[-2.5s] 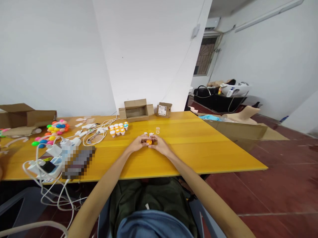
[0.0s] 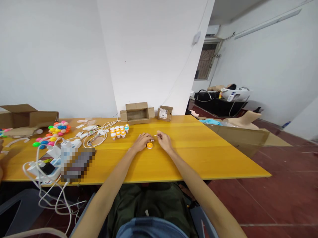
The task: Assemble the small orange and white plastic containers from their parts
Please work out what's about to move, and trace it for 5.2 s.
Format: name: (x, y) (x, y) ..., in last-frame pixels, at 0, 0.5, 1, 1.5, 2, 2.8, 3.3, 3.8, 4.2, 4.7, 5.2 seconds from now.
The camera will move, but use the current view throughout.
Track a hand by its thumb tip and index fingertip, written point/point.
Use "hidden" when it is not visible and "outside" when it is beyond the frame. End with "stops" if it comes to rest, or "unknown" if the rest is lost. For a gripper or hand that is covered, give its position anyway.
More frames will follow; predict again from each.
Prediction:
left hand: (149, 141)/(155, 141) (148, 141)/(149, 142) (148, 138)/(146, 137) (150, 137)/(148, 137) stops
right hand: (157, 137)/(154, 137) (153, 137)/(154, 137) (149, 137)/(148, 138) stops

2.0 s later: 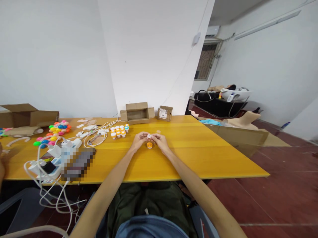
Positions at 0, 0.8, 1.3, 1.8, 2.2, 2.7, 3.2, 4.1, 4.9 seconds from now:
left hand: (150, 138)/(149, 135) (151, 140)/(148, 136) (151, 138)/(149, 136) (150, 138)/(149, 136) (151, 138)/(149, 136) (151, 139)/(150, 137) (151, 139)/(149, 137) (151, 139)/(149, 137) (168, 150)/(173, 150)

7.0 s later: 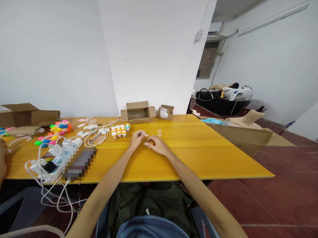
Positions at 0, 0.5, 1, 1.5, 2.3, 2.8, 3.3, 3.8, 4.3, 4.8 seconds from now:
right hand: (144, 144)/(145, 143) (149, 141)/(149, 141) (145, 137)/(145, 138) (149, 136)/(148, 136) (146, 137)/(144, 139) (144, 136)/(144, 138) (146, 136)/(146, 138) (147, 133)/(148, 135) (146, 133)/(146, 133) (144, 136)/(142, 134)

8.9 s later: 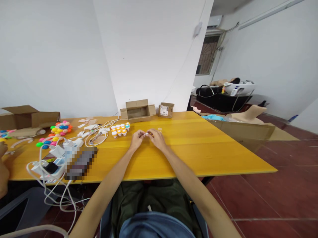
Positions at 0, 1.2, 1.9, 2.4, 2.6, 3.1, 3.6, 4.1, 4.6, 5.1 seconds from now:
orange and white container body: hidden (155, 142) (155, 142) (153, 141) (151, 140) (146, 134) stops
small white plastic cap: (147, 134) (148, 132) (151, 130) (153, 134) (153, 134) (151, 135) hidden hidden hidden hidden
left hand: (146, 136)/(144, 135) (148, 135)/(146, 135) (151, 137)/(150, 140) (155, 145)/(157, 144) (153, 143)/(154, 142) (149, 136)/(146, 132) (148, 134)/(146, 127) (149, 133)/(147, 130) stops
right hand: (147, 135)/(145, 135) (147, 133)/(146, 134) (149, 129)/(149, 131) (152, 135)/(151, 134) (153, 135)/(151, 135) (150, 138)/(147, 136) (145, 131)/(145, 133) stops

